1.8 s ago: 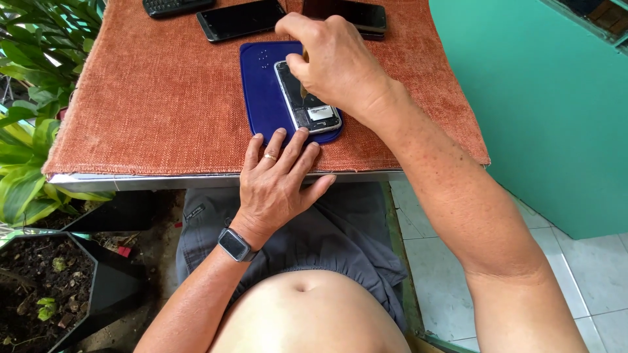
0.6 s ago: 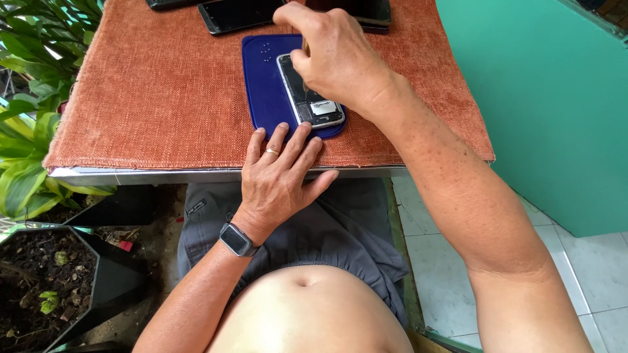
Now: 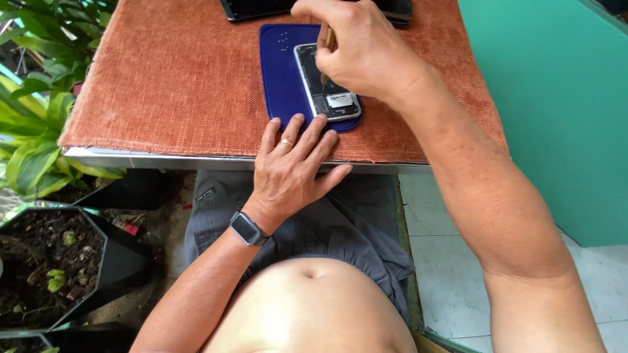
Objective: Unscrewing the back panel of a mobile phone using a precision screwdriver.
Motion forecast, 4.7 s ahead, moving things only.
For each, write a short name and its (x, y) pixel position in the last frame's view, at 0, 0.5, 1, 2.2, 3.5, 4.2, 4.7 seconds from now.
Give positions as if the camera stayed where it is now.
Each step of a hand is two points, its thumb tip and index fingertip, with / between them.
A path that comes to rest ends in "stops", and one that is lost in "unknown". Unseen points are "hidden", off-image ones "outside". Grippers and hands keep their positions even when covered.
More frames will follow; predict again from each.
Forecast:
gold precision screwdriver: (328, 45) (333, 44) (331, 60) hidden (333, 46) stops
left hand: (351, 162)/(333, 135) (353, 162)/(335, 134) (356, 161)/(339, 135) (373, 141)/(359, 130) (359, 150)/(350, 134) (370, 142)/(364, 113) (366, 161)/(355, 136)
right hand: (328, 38)/(294, 17) (332, 50)/(296, 17) (325, 44)/(305, 21) (332, 46)/(308, 10) (332, 42)/(313, 23) (335, 42)/(339, 31) (336, 35)/(340, 38)

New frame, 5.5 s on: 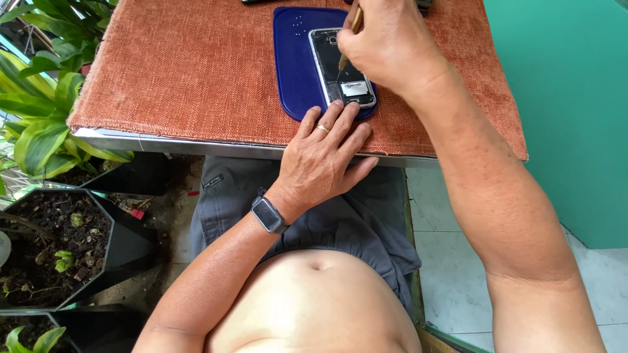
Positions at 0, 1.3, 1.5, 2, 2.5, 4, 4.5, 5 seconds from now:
right hand: (351, 25)/(360, 26) (345, 25)/(308, 2) (336, 30)/outside (341, 31)/(303, 1) (339, 30)/(322, 2) (350, 29)/(327, 6) (343, 25)/(328, 6) (352, 30)/(325, 0)

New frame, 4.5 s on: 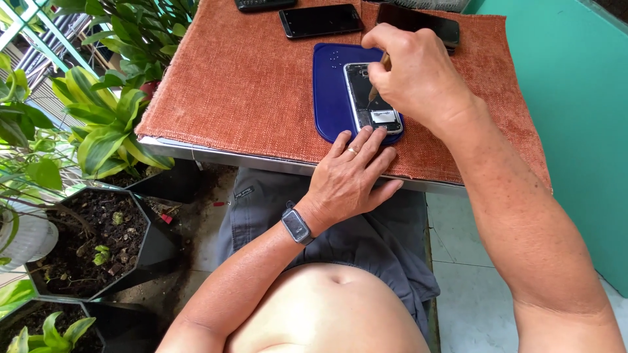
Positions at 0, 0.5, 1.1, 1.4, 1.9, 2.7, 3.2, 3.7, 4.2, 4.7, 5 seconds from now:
left hand: (402, 179)/(392, 152) (405, 177)/(389, 147) (403, 178)/(388, 147) (408, 175)/(398, 137) (401, 172)/(386, 150) (400, 172)/(385, 151) (401, 173)/(386, 150) (400, 174)/(386, 151) (415, 159)/(404, 139) (402, 164)/(392, 146) (401, 161)/(392, 146)
right hand: (377, 62)/(364, 45) (384, 67)/(362, 41) (377, 61)/(363, 42) (375, 65)/(360, 25) (378, 64)/(367, 42) (377, 68)/(362, 41) (383, 72)/(352, 34) (378, 72)/(355, 36) (369, 75)/(356, 32) (372, 72)/(345, 42) (374, 69)/(341, 43)

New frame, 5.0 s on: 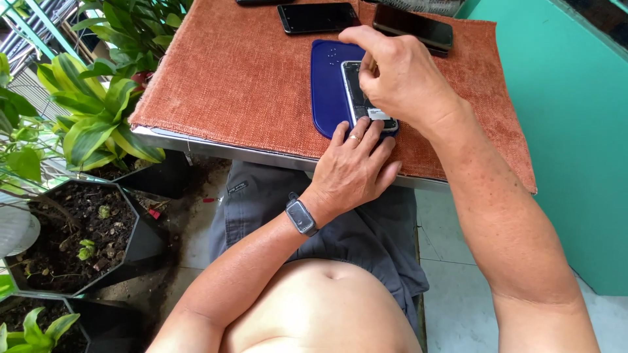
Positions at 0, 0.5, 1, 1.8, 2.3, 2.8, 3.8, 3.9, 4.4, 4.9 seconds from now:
right hand: (373, 65)/(341, 38) (374, 70)/(347, 41) (371, 64)/(357, 47) (367, 58)/(376, 56) (381, 64)/(362, 47) (378, 70)/(353, 44) (353, 62)/(367, 63) (362, 63)/(365, 52) (372, 63)/(357, 44) (374, 68)/(350, 47)

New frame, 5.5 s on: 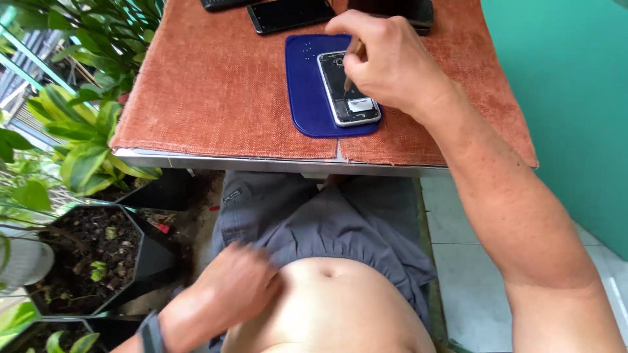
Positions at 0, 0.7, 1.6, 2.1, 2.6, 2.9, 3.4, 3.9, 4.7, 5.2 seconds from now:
right hand: (358, 55)/(329, 35) (347, 45)/(322, 29) (343, 50)/(328, 29) (347, 45)/(334, 26) (349, 50)/(328, 34) (352, 51)/(330, 36) (343, 52)/(327, 37) (347, 55)/(318, 35) (348, 54)/(314, 33) (346, 49)/(350, 53)

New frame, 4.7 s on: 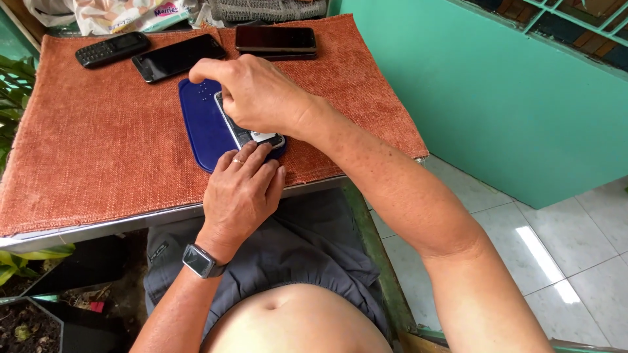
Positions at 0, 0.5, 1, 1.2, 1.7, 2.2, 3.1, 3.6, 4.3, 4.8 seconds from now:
left hand: (282, 166)/(275, 167) (282, 166)/(274, 168) (280, 164)/(271, 168) (279, 163)/(269, 168) (277, 162)/(267, 172) (274, 160)/(262, 173) (277, 161)/(265, 171) (276, 163)/(263, 174) (278, 162)/(268, 165) (280, 162)/(269, 165)
right hand: (231, 89)/(191, 76) (232, 84)/(235, 88) (229, 79)/(226, 75) (233, 84)/(204, 76) (230, 89)/(205, 74) (240, 84)/(218, 66) (241, 87)/(227, 76) (227, 76)/(221, 73) (222, 78)/(200, 65) (230, 86)/(192, 73)

